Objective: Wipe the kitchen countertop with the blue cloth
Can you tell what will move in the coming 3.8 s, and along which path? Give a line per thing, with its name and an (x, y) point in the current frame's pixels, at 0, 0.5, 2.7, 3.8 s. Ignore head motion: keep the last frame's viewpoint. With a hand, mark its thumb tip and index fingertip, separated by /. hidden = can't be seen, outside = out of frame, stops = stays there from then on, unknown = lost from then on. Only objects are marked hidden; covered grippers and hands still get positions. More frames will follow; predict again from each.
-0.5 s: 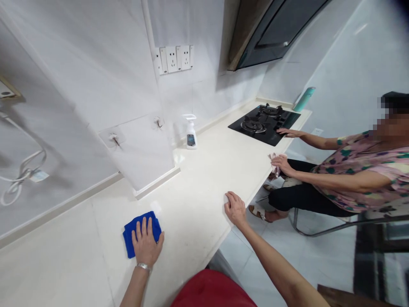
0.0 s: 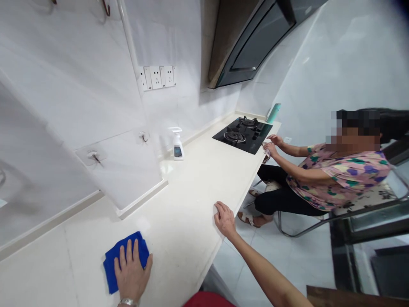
blue cloth: (125, 260) (126, 260) outside (107, 285)
left hand: (148, 255)/(135, 240) (148, 247)/(135, 237) (16, 277)/(8, 274) (132, 276)/(115, 265)

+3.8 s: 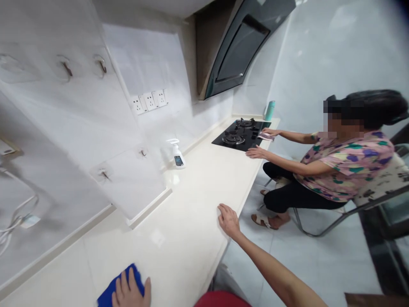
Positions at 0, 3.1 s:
right hand: (222, 216)/(217, 207) (216, 235)/(217, 221)

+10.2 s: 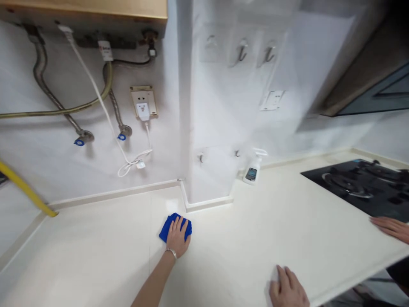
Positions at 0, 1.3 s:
blue cloth: (175, 228) (158, 274)
left hand: (187, 236)/(188, 221) (172, 279)/(163, 259)

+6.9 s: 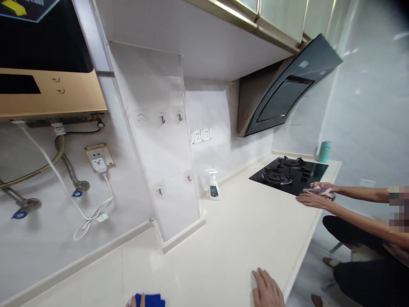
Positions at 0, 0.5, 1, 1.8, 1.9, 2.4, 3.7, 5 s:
blue cloth: hidden hidden outside outside outside outside (122, 291) (203, 304)

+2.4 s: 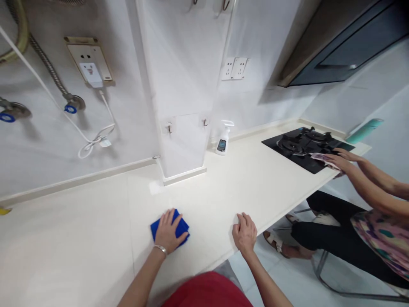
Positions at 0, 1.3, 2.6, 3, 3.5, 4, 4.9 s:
blue cloth: (170, 229) (125, 203) (190, 222) (190, 227) (84, 270) (135, 247) (201, 216)
left hand: (185, 233)/(181, 215) (144, 198)/(133, 191) (203, 232)/(202, 213) (201, 235)/(204, 219) (111, 264)/(102, 248) unknown

